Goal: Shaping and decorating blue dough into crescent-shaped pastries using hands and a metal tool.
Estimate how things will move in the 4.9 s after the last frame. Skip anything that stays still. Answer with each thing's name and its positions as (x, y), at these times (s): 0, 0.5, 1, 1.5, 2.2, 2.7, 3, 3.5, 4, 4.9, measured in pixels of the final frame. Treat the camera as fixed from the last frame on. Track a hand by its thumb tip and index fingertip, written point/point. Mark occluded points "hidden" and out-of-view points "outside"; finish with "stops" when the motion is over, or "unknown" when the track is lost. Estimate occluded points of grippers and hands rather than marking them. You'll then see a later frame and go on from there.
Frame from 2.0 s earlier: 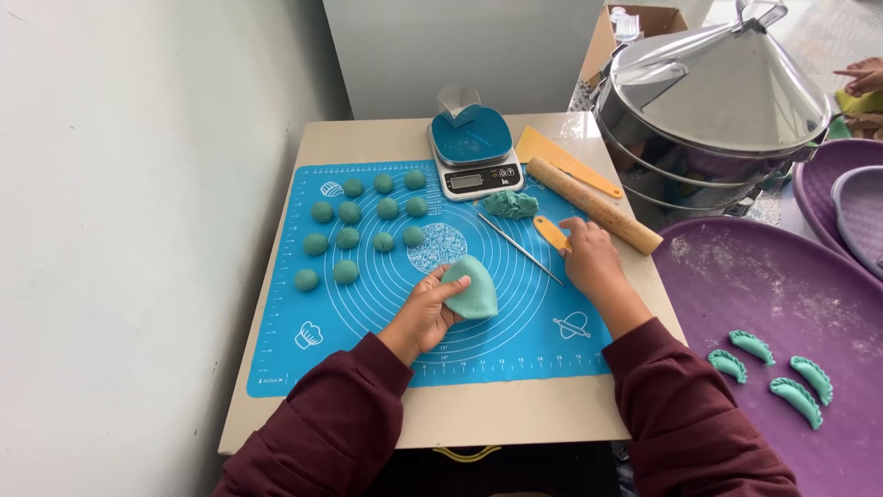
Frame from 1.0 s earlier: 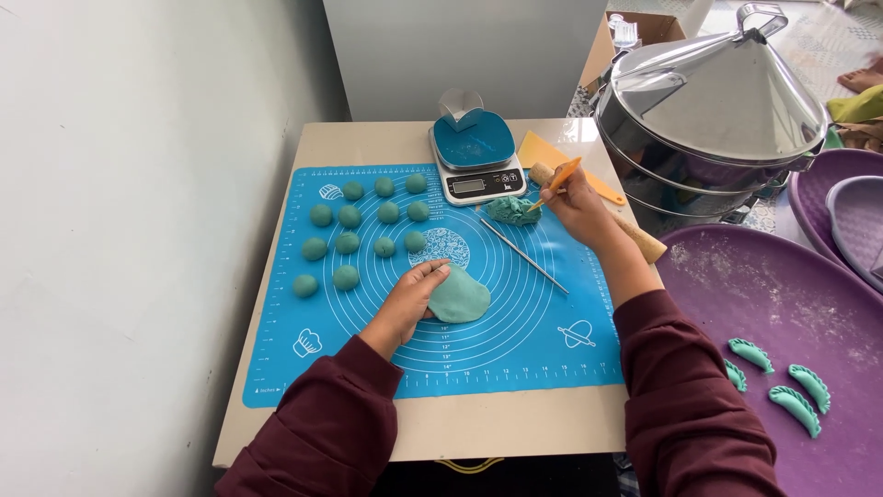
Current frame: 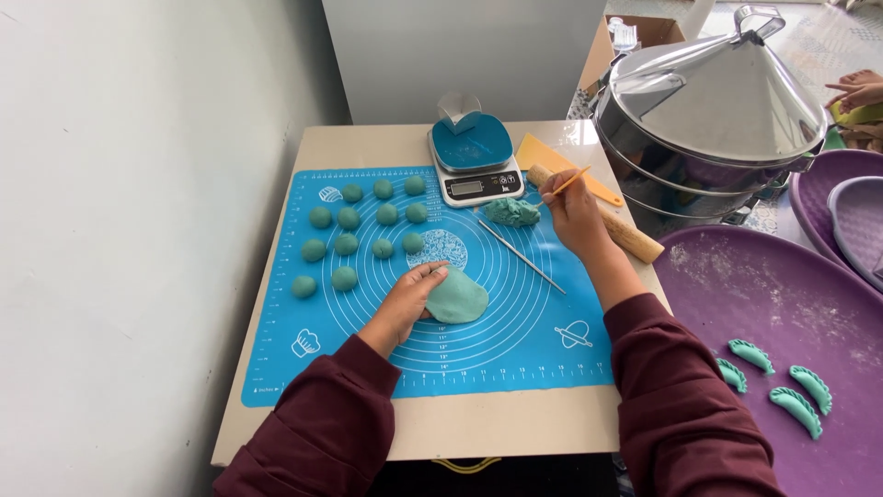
small orange plastic spatula: (559, 189) (550, 194) (538, 193) (571, 191) (560, 212) (582, 243) stops
small teal dough piece: hidden hidden hidden (547, 232) (547, 233) (466, 277) (458, 269) (450, 272) (471, 274) (449, 269)
left hand: (440, 268)/(444, 263) (440, 267)/(444, 261) (439, 268)/(443, 262) (455, 277)/(464, 257) (434, 265)/(433, 247) (474, 281)/(474, 264) (473, 272)/(481, 284) (459, 263)/(483, 274) (464, 277)/(490, 278) (456, 261)/(473, 269)
right hand: (542, 193)/(553, 190) (535, 203)/(543, 198) (532, 207)/(535, 202) (551, 201)/(566, 199) (545, 241)/(547, 224) (465, 279)/(458, 270) (462, 284)/(459, 266) (451, 277)/(444, 260) (464, 278)/(460, 273) (446, 294)/(443, 250)

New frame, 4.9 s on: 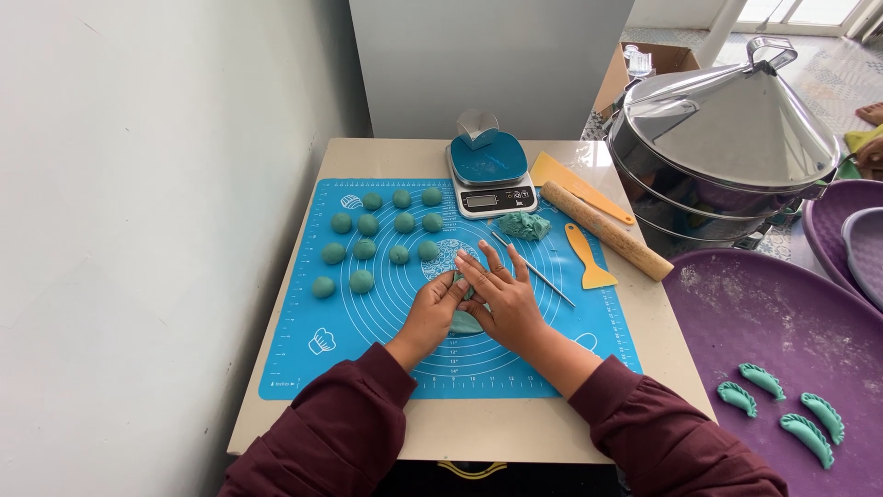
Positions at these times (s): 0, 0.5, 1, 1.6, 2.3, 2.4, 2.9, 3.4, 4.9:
small teal dough piece: (459, 277) (471, 287) (483, 297) (472, 289) (470, 290) (469, 291) (466, 289) (468, 295) (466, 286)
left hand: (467, 270)/(482, 278) (468, 286)/(490, 283) (491, 300)/(497, 292) (476, 282)/(485, 288) (461, 277)/(479, 276) (461, 277)/(477, 280) (476, 283)/(491, 294) (465, 285)/(484, 282) (460, 271)/(477, 269)
right hand: (455, 303)/(455, 260) (473, 289)/(467, 286) (466, 310)/(464, 289) (466, 298)/(455, 271) (466, 299)/(468, 253) (460, 301)/(458, 271) (466, 294)/(462, 278) (454, 307)/(457, 272) (457, 302)/(456, 268)

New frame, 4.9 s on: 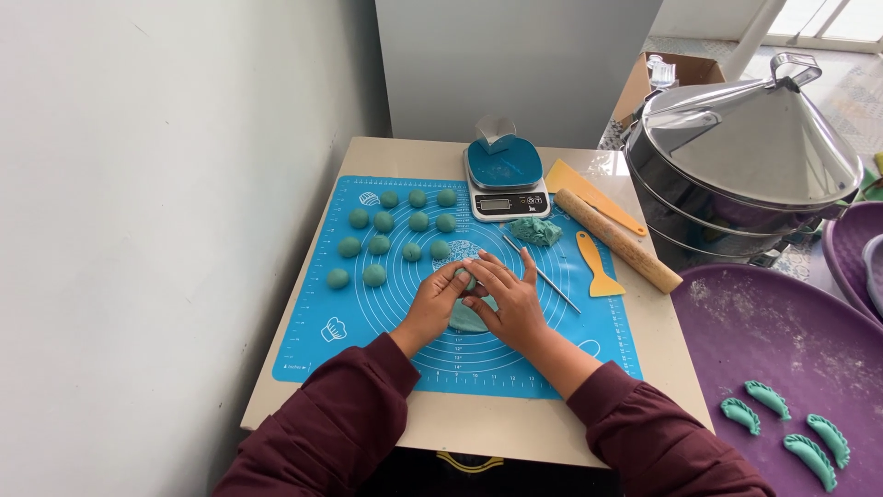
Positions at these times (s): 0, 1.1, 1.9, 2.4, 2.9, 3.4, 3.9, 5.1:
small teal dough piece: (470, 282) (473, 288) (466, 295) (476, 291) (509, 329) hidden hidden (485, 248)
left hand: (466, 268)/(482, 267) (483, 291)/(491, 296) (473, 290)/(478, 308) (474, 285)/(491, 284) (505, 345)/(510, 304) (472, 324)/(475, 288) (424, 290)/(437, 261) (455, 266)/(457, 255)
right hand: (461, 298)/(463, 265) (472, 293)/(463, 281) (458, 306)/(455, 282) (482, 285)/(466, 284) (559, 264)/(529, 217) (535, 292)/(514, 250) (512, 324)/(503, 276) (511, 250)/(505, 233)

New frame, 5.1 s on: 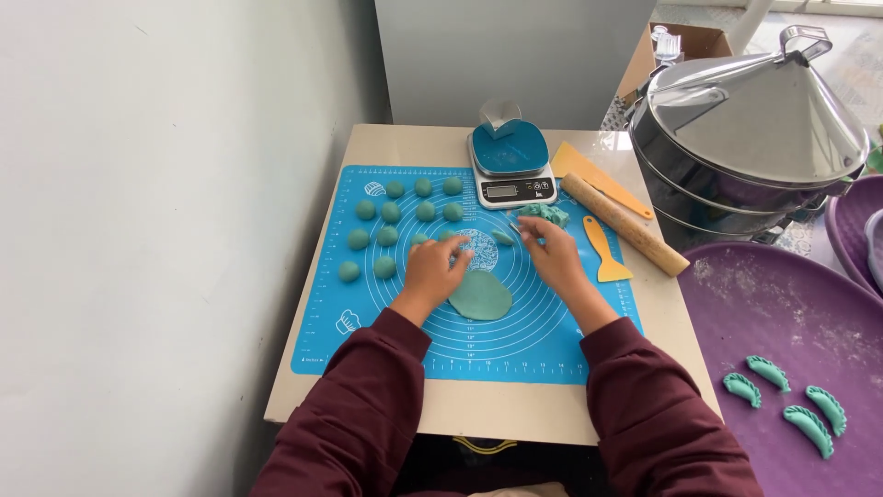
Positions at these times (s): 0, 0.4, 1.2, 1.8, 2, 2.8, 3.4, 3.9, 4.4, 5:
flat teal dough wrapper: (480, 295) (483, 296) (490, 245) (457, 242) (460, 245) (480, 260) (483, 259) (498, 262) (501, 261) (505, 262)
small teal dough piece: (502, 239) (502, 239) (500, 233) (499, 229) (499, 232) (490, 261) (488, 261) hidden hidden hidden
left hand: (469, 253)/(470, 241) (475, 277)/(476, 270) (468, 241)/(484, 239) (436, 225)/(443, 225) (435, 229)/(445, 230) (483, 256)/(487, 245) (482, 256)/(484, 248) (500, 265)/(501, 247) (492, 259)/(501, 250) (494, 259)/(496, 248)
right hand: (524, 235)/(517, 218) (484, 271)/(482, 263) (501, 244)/(501, 239) (502, 243)/(507, 225) (502, 239)/(504, 227) (495, 266)/(492, 257) (490, 273)/(491, 268) (504, 257)/(507, 262) (506, 250)/(502, 247) (513, 244)/(501, 254)

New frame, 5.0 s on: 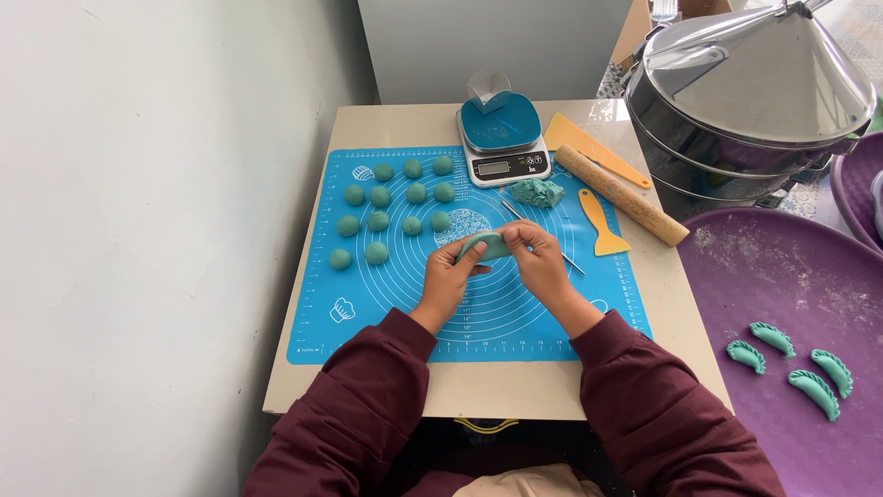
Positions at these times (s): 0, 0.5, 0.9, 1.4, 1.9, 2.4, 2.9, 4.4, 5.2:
flat teal dough wrapper: (487, 246) (479, 244) (478, 238) (479, 240) (488, 244) (491, 253) (491, 255) (490, 271) (485, 273)
thin metal sculpting tool: (550, 243) (550, 243) (550, 243) (550, 243) (550, 243) (550, 243) (550, 243) (536, 231) (509, 241)
left hand: (483, 242)/(486, 230) (478, 240)/(481, 230) (468, 234)/(472, 225) (470, 236)/(473, 227) (487, 248)/(480, 233) (501, 266)/(491, 246) (501, 261)/(496, 246) (493, 268)/(485, 243) (461, 250)/(476, 225)
right hand: (502, 225)/(491, 236) (494, 235)/(496, 244) (511, 221)/(500, 222) (505, 224)/(500, 225) (508, 226)/(502, 243) (504, 229)/(501, 238) (501, 232)/(500, 241) (541, 237)/(552, 233) (522, 244)/(532, 243)

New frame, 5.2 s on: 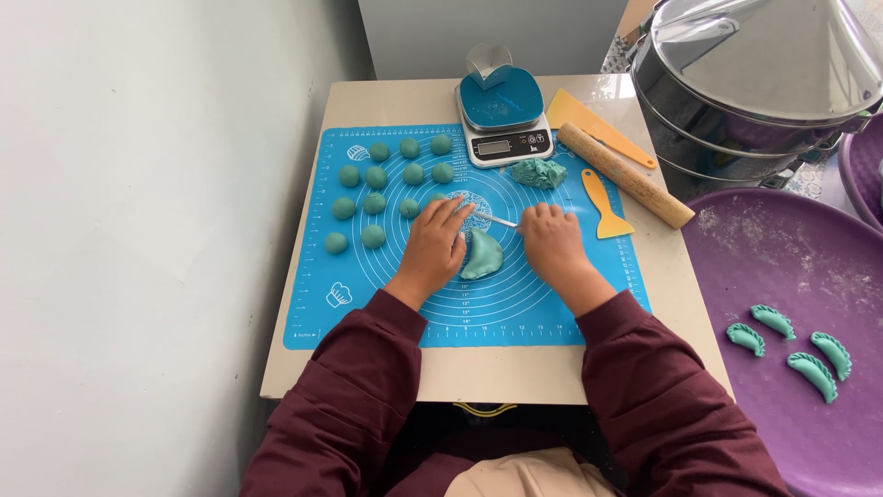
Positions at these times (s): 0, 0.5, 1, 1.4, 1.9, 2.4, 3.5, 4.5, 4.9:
thin metal sculpting tool: (509, 224) (493, 240) (495, 236) (496, 247) (501, 239) (497, 251) (496, 237) (499, 253) (493, 263)
left hand: (459, 233)/(475, 206) (463, 250)/(468, 224) (470, 249)/(472, 209) (476, 253)/(478, 230) (490, 247)/(483, 215) (487, 251)/(488, 228) (482, 252)/(468, 228) (490, 255)/(493, 234) (479, 241)/(484, 221)
right hand: (522, 226)/(532, 225) (509, 250)/(502, 246) (507, 242)/(501, 237) (505, 248)/(503, 248) (513, 238)/(515, 239) (505, 259)/(506, 261) (511, 242)/(508, 239) (496, 266)/(495, 235) (480, 269)/(487, 217)

